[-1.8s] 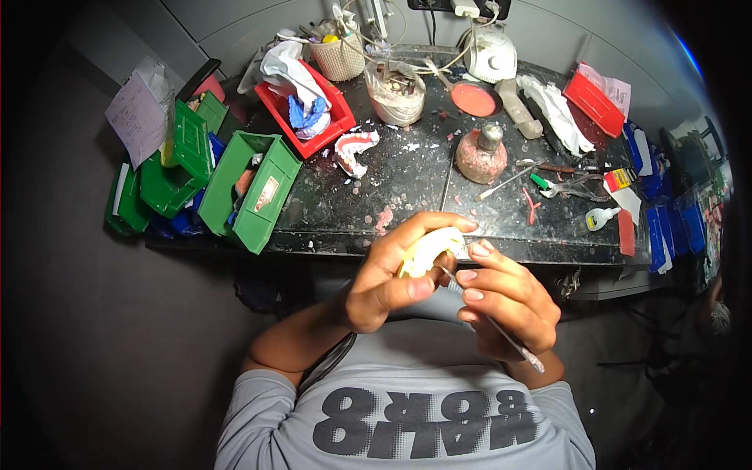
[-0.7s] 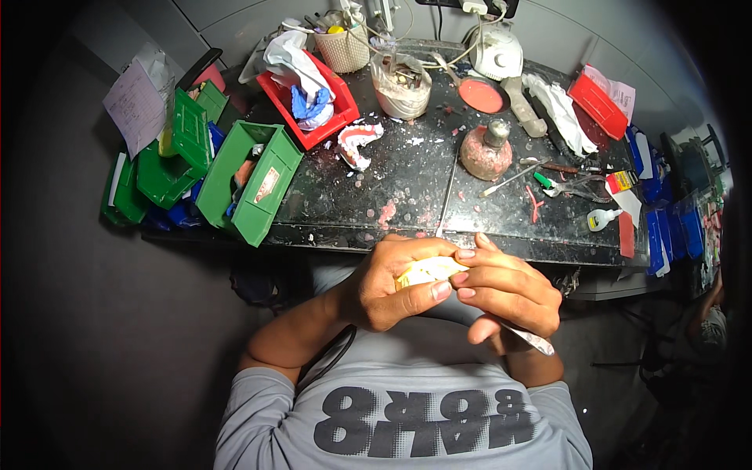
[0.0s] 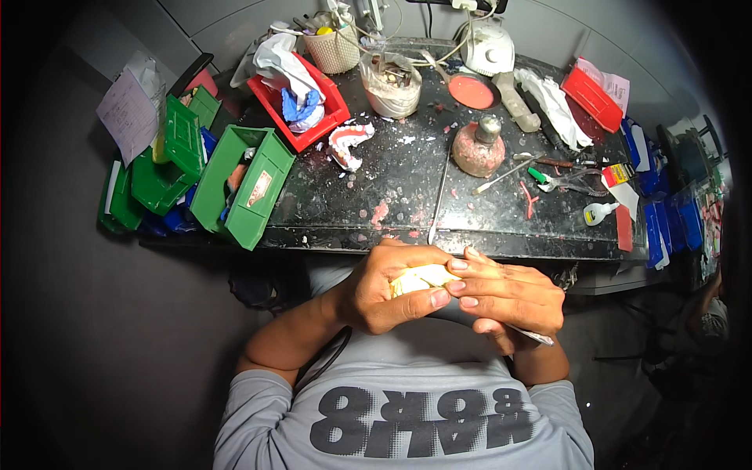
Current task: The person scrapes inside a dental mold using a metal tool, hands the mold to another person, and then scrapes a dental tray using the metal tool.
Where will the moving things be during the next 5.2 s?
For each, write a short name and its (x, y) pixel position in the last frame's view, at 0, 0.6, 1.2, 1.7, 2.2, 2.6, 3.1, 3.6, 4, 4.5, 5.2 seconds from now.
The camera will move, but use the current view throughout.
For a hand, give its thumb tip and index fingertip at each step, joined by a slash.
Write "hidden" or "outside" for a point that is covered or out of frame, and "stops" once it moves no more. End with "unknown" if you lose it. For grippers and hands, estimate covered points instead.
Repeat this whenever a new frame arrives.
yellow dental mold: (422, 278) (420, 276) (423, 269) (420, 268) (420, 263) (425, 238) (410, 257) stops
flat-handled metal scalpel: (498, 320) (497, 327) (497, 321) (492, 319) (494, 315) (535, 269) (491, 311) (494, 314) (493, 317) (489, 322) (487, 319)
left hand: (439, 296)/(455, 271) (443, 288)/(458, 272) (441, 286)/(457, 261) (439, 281)/(454, 258) (438, 275)/(453, 253) (440, 270)/(436, 191) (449, 299)/(407, 233) (443, 296)/(412, 238) (444, 298)/(409, 240) (446, 301)/(407, 246) (441, 291)/(409, 237)
right hand: (462, 332)/(461, 298) (455, 321)/(459, 295) (457, 325)/(461, 295) (451, 314)/(456, 289) (453, 301)/(458, 279) (510, 271)/(510, 242) (458, 321)/(459, 293) (461, 328)/(461, 297) (455, 321)/(458, 299) (457, 329)/(455, 301) (446, 316)/(449, 293)

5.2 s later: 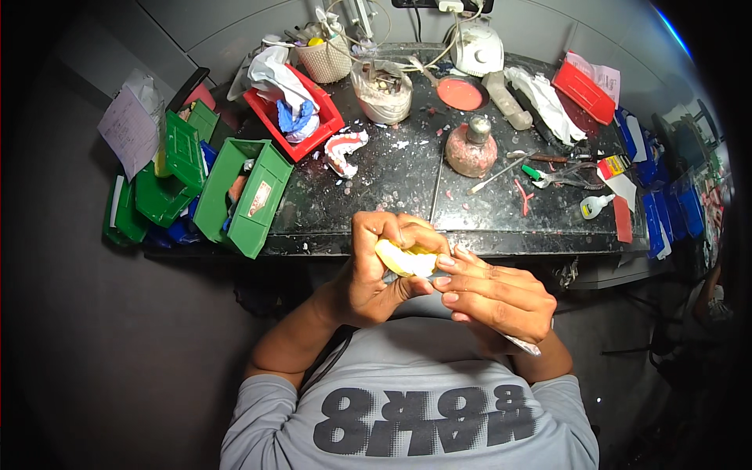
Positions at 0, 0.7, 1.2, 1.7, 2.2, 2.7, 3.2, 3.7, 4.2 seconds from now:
flat-handled metal scalpel: (484, 316) (486, 314) (488, 311) (493, 264) (489, 263) (484, 259) (479, 256) (481, 250) (481, 250)
left hand: (438, 291)/(404, 240) (438, 290)/(404, 238) (443, 276)/(409, 229) (452, 284)/(402, 244) (451, 292)/(400, 239) (451, 293)/(399, 240) (451, 284)/(401, 239) (448, 270)/(406, 234) (448, 263)/(406, 234)
right hand: (444, 315)/(445, 292) (447, 312)/(449, 290) (451, 299)/(454, 282) (491, 261)/(470, 257) (481, 260)/(463, 256) (480, 257)/(461, 254) (478, 251)/(457, 250) (486, 242)/(465, 242) (480, 240)/(459, 243)

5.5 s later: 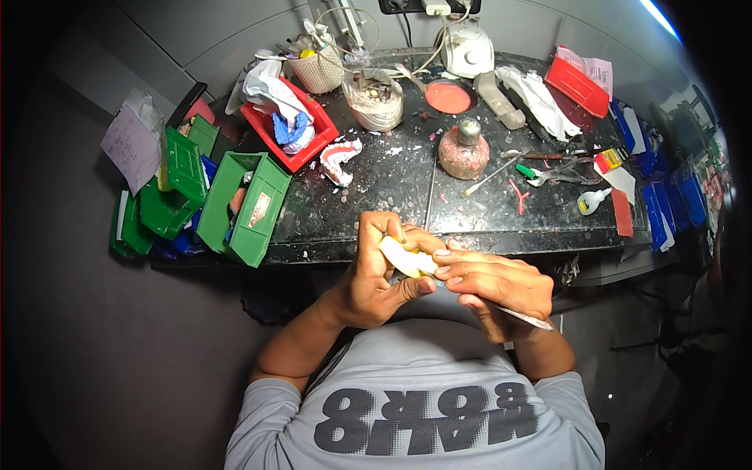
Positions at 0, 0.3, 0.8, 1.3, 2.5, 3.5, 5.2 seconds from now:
yellow dental mold: (407, 258) (405, 260) (402, 287) (401, 282) (377, 237) (352, 245) (390, 262)
flat-handled metal scalpel: (491, 302) (487, 318) (487, 335) (487, 331) (525, 246) (501, 203) (501, 203)
thin metal wax carver: (430, 199) (430, 199) (430, 199) (430, 199) (430, 199) (440, 217) (471, 308)
left hand: (435, 286)/(402, 236) (432, 286)/(403, 236) (441, 318)/(394, 267) (438, 316)/(395, 261) (406, 250)/(372, 209) (312, 223)/(392, 199) (417, 282)/(430, 237)
right hand: (451, 296)/(451, 280) (449, 304)/(450, 288) (449, 348)/(450, 321) (452, 348)/(446, 317) (511, 224)/(506, 236) (467, 237)/(465, 219) (432, 318)/(426, 279)

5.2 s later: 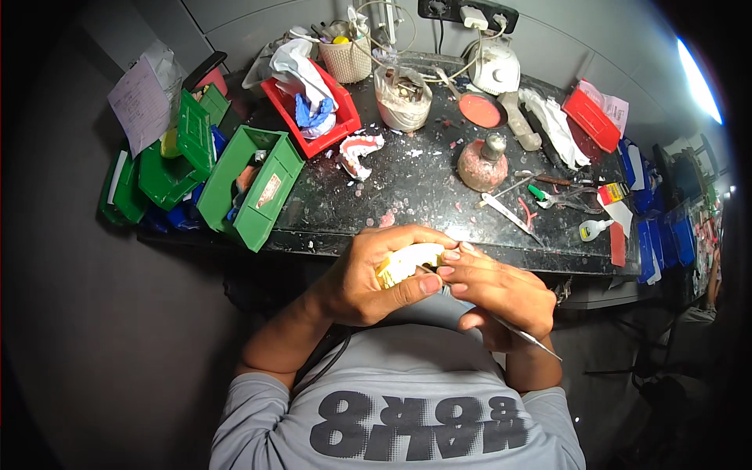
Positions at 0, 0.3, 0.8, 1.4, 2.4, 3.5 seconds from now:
thin metal wax carver: (493, 315) (491, 313) (496, 312) (498, 323) (498, 323) (516, 302)
left hand: (436, 285)/(449, 242) (431, 288)/(450, 251) (430, 286)/(451, 251) (434, 279)/(451, 258) (434, 276)/(449, 252) (443, 271)/(443, 223)
right hand: (446, 322)/(446, 283) (449, 330)/(446, 294) (453, 325)/(458, 288) (451, 300)/(454, 286) (449, 290)/(450, 280) (466, 270)/(468, 257)

